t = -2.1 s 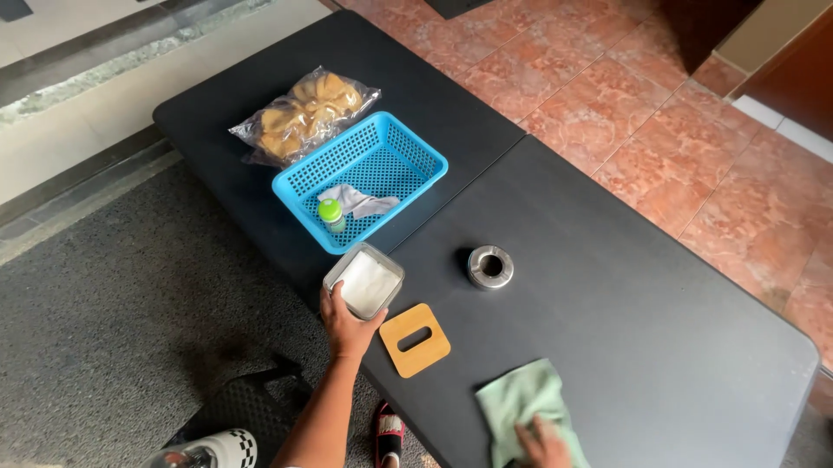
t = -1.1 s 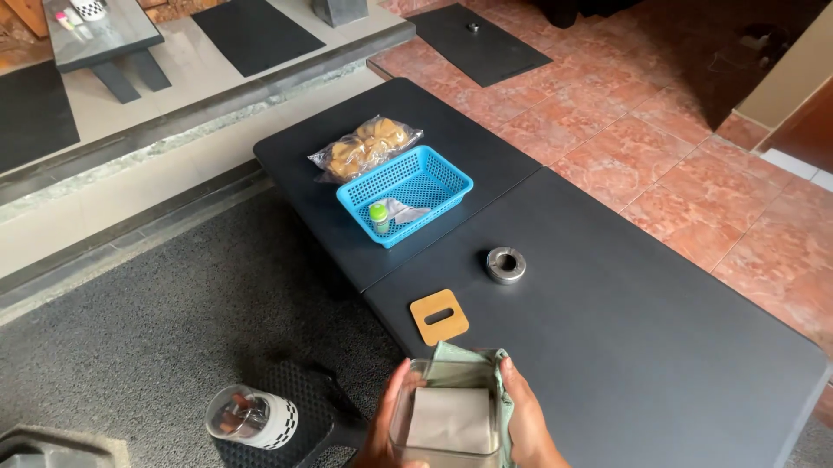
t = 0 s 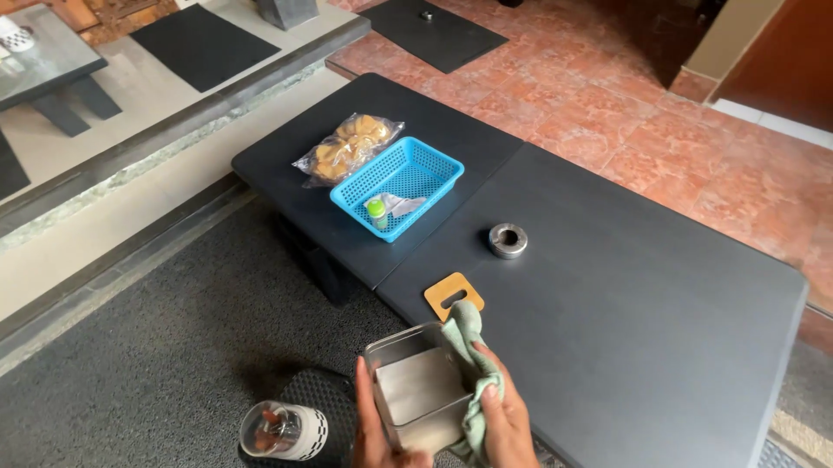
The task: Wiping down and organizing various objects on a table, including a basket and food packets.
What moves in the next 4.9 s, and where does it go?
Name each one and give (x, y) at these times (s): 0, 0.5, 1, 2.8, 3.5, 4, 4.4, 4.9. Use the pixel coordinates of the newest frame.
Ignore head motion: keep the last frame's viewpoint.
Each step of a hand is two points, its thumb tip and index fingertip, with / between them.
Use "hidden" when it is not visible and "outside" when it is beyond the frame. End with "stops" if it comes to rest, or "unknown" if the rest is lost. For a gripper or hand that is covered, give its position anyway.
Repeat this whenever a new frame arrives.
clear square tissue box: (419, 387) (418, 420) (453, 410) (525, 323) stops
slotted wooden lid: (453, 296) (453, 296) (453, 296) (447, 306) (464, 357) (482, 413) (465, 439) (479, 365)
light green cloth: (476, 371) (451, 370) (503, 373) (574, 430) (509, 360) (493, 379) (478, 410) (633, 407)
left hand: (419, 449)/(357, 365) (347, 407)/(386, 383) (462, 462)/(408, 402) (460, 332)/(425, 293) (460, 394)/(485, 370) (421, 420)/(459, 404) (421, 433)/(423, 424) (448, 362)/(452, 353)
right hand: (491, 375)/(475, 344) (470, 357)/(439, 365) (515, 396)/(500, 372) (611, 441)/(604, 429) (499, 388)/(499, 357) (520, 374)/(484, 388) (493, 416)/(468, 418) (660, 399)/(639, 397)

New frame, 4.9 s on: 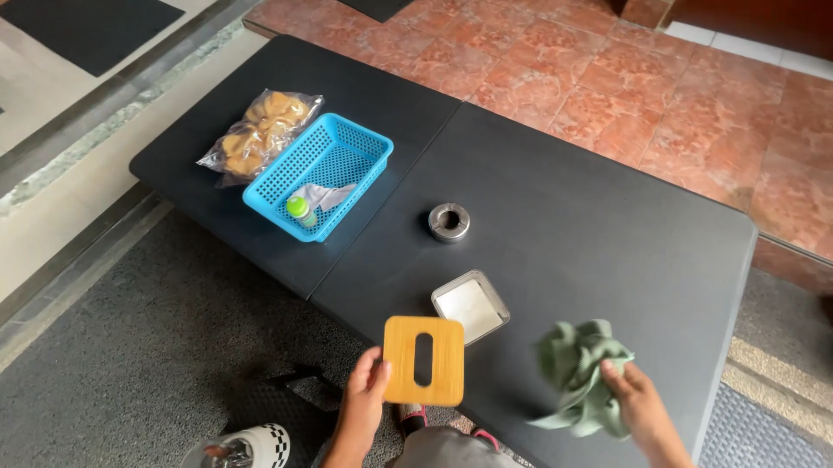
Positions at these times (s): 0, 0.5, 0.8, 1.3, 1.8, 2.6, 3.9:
clear square tissue box: (471, 306) (471, 306) (471, 306) (474, 315) (472, 317) (494, 303) (520, 267)
slotted wooden lid: (423, 360) (461, 356) (471, 318) (478, 311) (476, 313) (497, 298) (527, 257)
light green cloth: (583, 377) (606, 345) (606, 345) (606, 345) (606, 345) (606, 345) hidden
left hand: (388, 363)/(394, 351) (428, 342)/(436, 331) (432, 330)/(429, 312) (450, 326)/(438, 302) (455, 323)/(442, 294) (453, 346)/(431, 316) (307, 256)/(308, 265)
right hand: (608, 365)/(589, 362) (505, 357)/(468, 345) (487, 355)/(471, 328) (489, 349)/(471, 320) (486, 351)/(467, 321) (497, 331)/(483, 304) unknown

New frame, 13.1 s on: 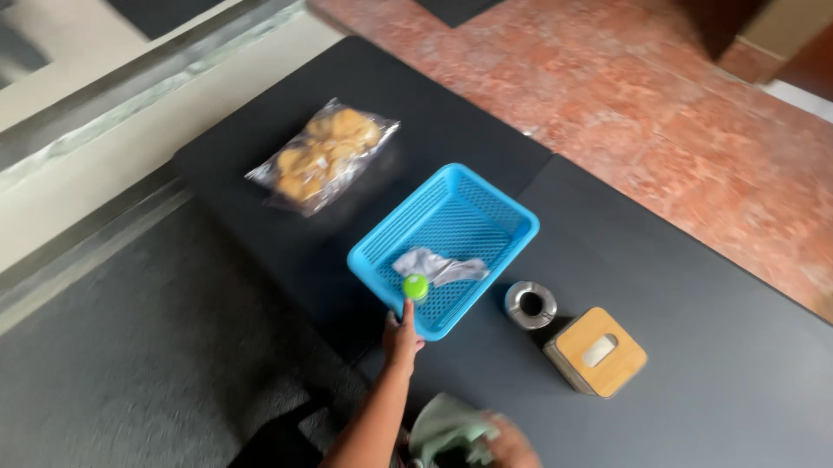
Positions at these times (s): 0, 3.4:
blue plastic basket: (444, 250) (576, 221)
small green-capped bottle: (415, 289) (539, 213)
crumpled white rag: (441, 268) (552, 223)
left hand: (410, 302)/(404, 306) (409, 197)/(390, 180)

